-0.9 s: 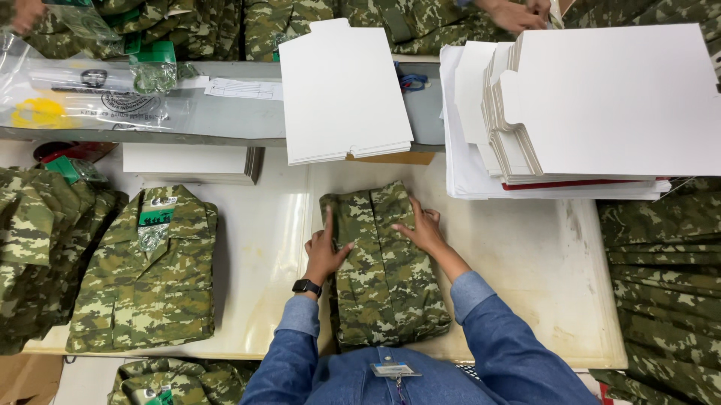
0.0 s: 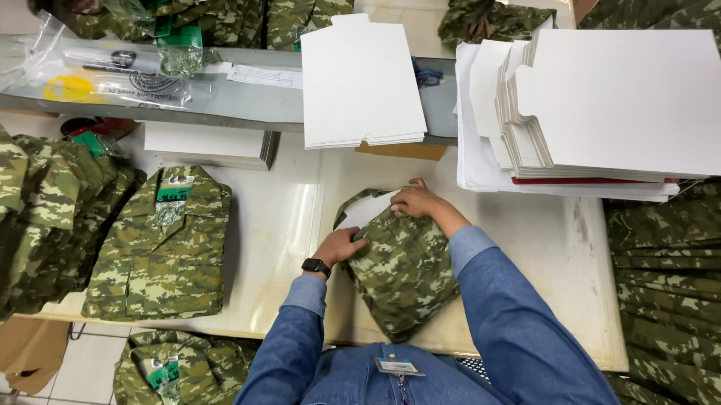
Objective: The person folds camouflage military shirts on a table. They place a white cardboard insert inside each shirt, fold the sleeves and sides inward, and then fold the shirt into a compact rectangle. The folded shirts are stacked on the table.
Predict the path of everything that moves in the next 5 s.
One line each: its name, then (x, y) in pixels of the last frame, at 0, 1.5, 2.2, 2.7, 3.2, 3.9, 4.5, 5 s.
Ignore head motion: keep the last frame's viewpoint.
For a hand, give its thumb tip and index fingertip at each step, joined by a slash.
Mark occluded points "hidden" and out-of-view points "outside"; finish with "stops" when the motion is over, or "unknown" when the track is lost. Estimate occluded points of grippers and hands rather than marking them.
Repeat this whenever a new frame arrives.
folded camouflage shirt with white cardboard insert: (400, 262) (388, 285) (378, 274) (384, 270) (387, 276) (376, 266) (381, 270) (392, 264)
left hand: (372, 242)/(365, 237) (325, 303)/(329, 294) (359, 261)/(347, 239) (357, 232)/(343, 226) (350, 228)/(346, 233) (341, 259)/(335, 243) (333, 294)/(325, 288) (338, 295)/(333, 292)
right hand: (390, 216)/(390, 214) (355, 216)/(365, 218) (376, 135)/(380, 132) (386, 140)/(392, 130) (347, 220)/(345, 216) (369, 153)/(374, 141) (381, 142)/(385, 135) (347, 285)/(349, 284)

